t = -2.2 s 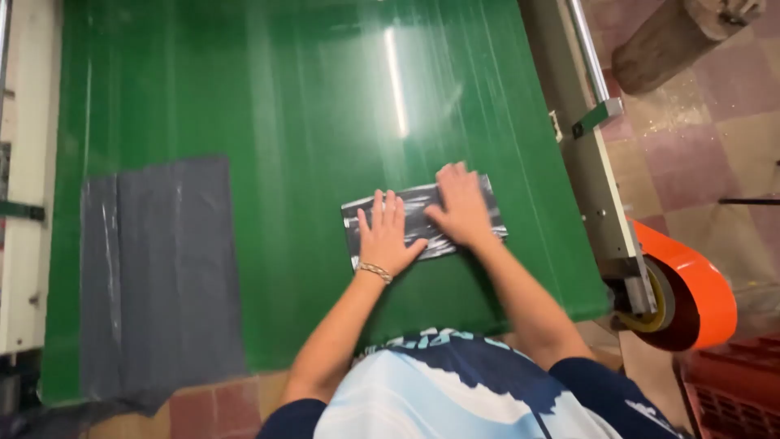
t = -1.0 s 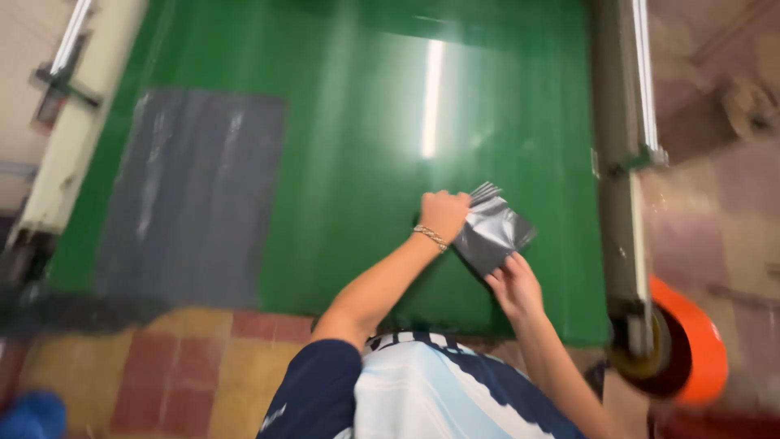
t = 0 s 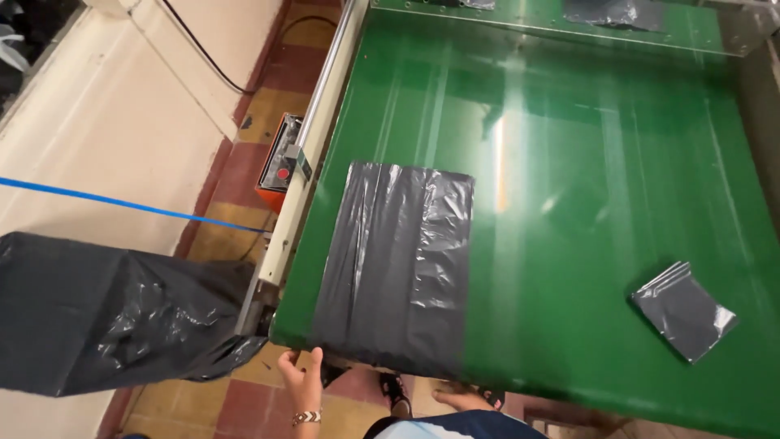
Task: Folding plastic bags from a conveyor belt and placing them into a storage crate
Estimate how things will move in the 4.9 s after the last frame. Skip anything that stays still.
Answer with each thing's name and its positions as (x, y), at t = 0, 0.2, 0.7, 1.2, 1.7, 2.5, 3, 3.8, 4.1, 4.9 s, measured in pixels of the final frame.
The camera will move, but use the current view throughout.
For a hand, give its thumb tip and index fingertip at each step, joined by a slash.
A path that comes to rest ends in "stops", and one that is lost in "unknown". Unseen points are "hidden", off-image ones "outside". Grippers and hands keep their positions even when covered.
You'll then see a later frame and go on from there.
dark gray plastic bag: (396, 268) (396, 267) (390, 290) (404, 226) (404, 227) (395, 250) (394, 260) (406, 304) (428, 285) (513, 320)
left hand: (316, 350)/(295, 350) (320, 351)/(300, 343) (324, 339)/(325, 352) (355, 209)/(354, 212) (397, 233)/(389, 218) (342, 227)/(325, 214) (387, 281)/(371, 238) (402, 272)/(403, 300) (404, 267)/(399, 266) (488, 304)/(492, 293)
right hand: (434, 398)/(430, 386) (431, 385)/(434, 378) (468, 365)/(462, 370) (475, 196)/(460, 199) (449, 195)/(459, 186) (438, 292)/(438, 282) (398, 267)/(422, 232) (405, 344)/(388, 323) (441, 302)/(435, 293) (506, 334)/(507, 322)

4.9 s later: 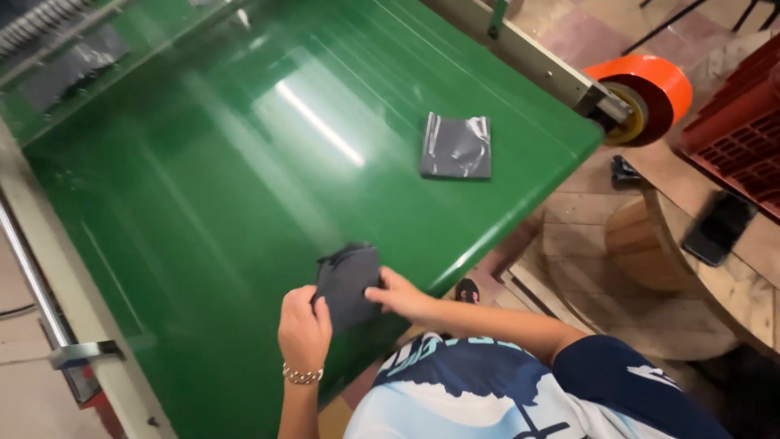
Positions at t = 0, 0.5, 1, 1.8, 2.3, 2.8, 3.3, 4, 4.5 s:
dark gray plastic bag: (349, 287) (447, 149) (449, 150) (478, 153) (465, 291) (482, 314) (684, 294) (764, 278) (768, 274)
left hand: (317, 299)/(312, 288) (427, 135)/(420, 121) (437, 143)/(425, 130) (471, 158)/(468, 143) (463, 291)/(442, 273) (470, 329)/(469, 324) (614, 321)/(605, 303) (690, 322)/(676, 313) (598, 352)/(588, 338)
right hand: (366, 292)/(365, 279) (479, 140)/(490, 110) (464, 159)/(468, 122) (481, 163)/(491, 97) (476, 289)/(470, 272) (519, 306)/(517, 296) (752, 302)/(758, 297) outside (638, 257)/(640, 240)

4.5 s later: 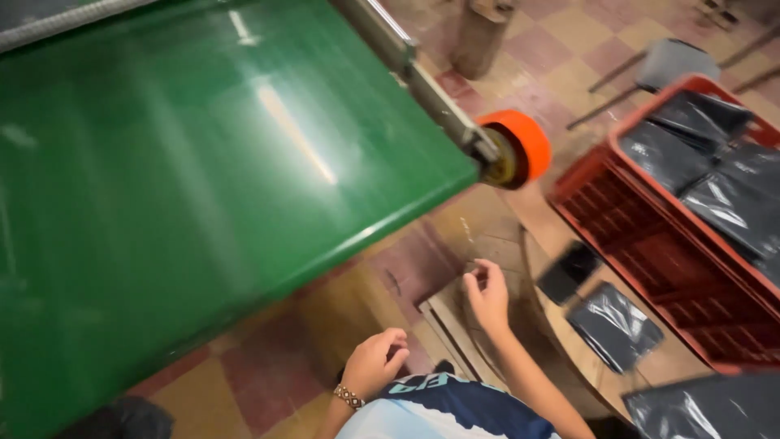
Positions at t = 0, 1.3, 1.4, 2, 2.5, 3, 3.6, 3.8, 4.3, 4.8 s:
dark gray plastic bag: hidden (161, 97) (161, 97) (289, 88) (284, 84) (276, 92) (259, 81) (286, 114) (296, 122) (305, 130)
left hand: (404, 352)/(405, 340) (308, 320)/(296, 291) (309, 280)/(310, 260) (335, 246)/(332, 249) (243, 141)/(238, 142) (245, 125)/(230, 118) (213, 138)/(251, 132) (247, 165)/(246, 169) (308, 158)/(288, 140) (293, 185)/(289, 191)
right hand: (469, 277)/(476, 263) (385, 213)/(400, 200) (395, 198)/(416, 187) (420, 220)/(421, 218) (363, 70)/(345, 96) (318, 95)/(318, 72) (346, 115)/(339, 110) (362, 139)/(354, 134) (287, 157)/(282, 131) (311, 188)/(294, 158)

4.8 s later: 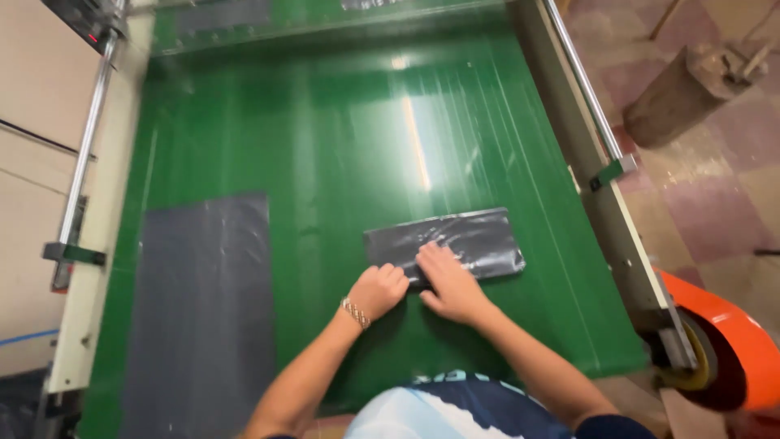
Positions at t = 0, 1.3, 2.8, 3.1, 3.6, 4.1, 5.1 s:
dark gray plastic bag: (445, 249) (465, 269) stops
dark gray plastic bag: (199, 321) (199, 321) (247, 260) (240, 263) (215, 263) (227, 294) (238, 296)
left hand: (405, 284)/(398, 287) outside (164, 253)/(153, 243) (144, 257)/(131, 252) (93, 267)/(158, 264) (134, 283)/(127, 276) (152, 286)/(158, 277)
right hand: (423, 295)/(417, 257) outside (266, 209)/(274, 212) (252, 215)/(266, 185) (202, 231)/(200, 210) (225, 324)/(222, 312) (248, 263)/(251, 256)

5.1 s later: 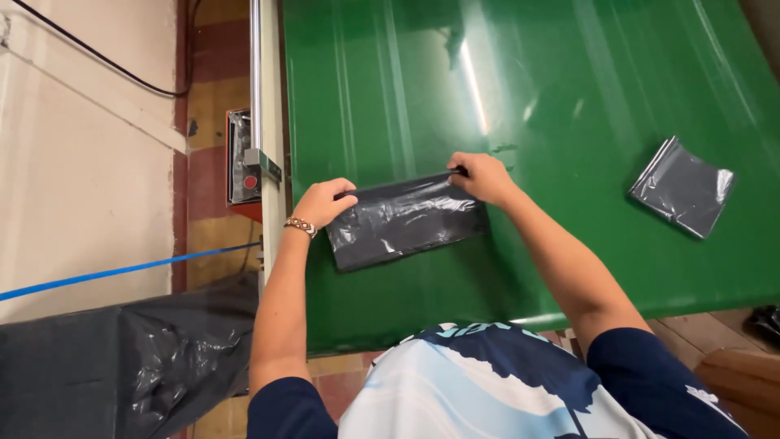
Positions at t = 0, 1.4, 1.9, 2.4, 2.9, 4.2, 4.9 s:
dark gray plastic bag: (406, 221) (424, 252) (422, 252) (432, 229) (435, 220) (716, 188) outside
left hand: (357, 200)/(357, 192) (404, 210)/(413, 240) (412, 332)/(404, 318) (395, 204)/(415, 230) (410, 205)/(393, 209) (673, 165)/(650, 156) outside
right hand: (450, 180)/(452, 173) (426, 326)/(415, 284) (429, 335)/(421, 294) (448, 261)/(443, 260) (453, 233)/(457, 226) (714, 193)/(758, 170) outside

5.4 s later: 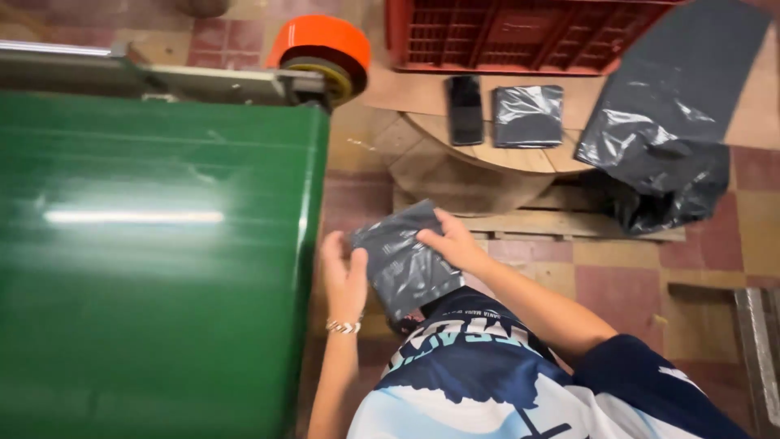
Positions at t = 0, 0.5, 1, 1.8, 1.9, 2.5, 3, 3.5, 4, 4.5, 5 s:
dark gray plastic bag: (407, 259) (532, 149) (536, 113) (534, 111) (535, 111) (525, 117) (529, 111) (529, 111) (529, 111) hidden hidden
dark gray plastic bag: hidden hidden hidden hidden hidden outside outside outside (187, 261) (183, 259) (177, 237)
left hand: (360, 249)/(338, 233) (506, 170)/(493, 161) (518, 131)/(506, 111) (547, 102)/(532, 81) (545, 105)/(532, 82) (541, 137)/(527, 106) (426, 293)/(408, 283) (369, 339)/(341, 333) (329, 311)/(288, 302) (156, 306)/(194, 281) (138, 292)/(138, 300)
right hand: (418, 232)/(414, 216) (558, 124)/(561, 116) (570, 78)/(585, 59) (537, 95)/(527, 69) (536, 96)/(525, 70) (524, 99)/(521, 71) (416, 218)/(409, 211) (329, 226)/(328, 213) (299, 197)/(308, 183) (214, 178)/(223, 209) (96, 159)/(99, 168)

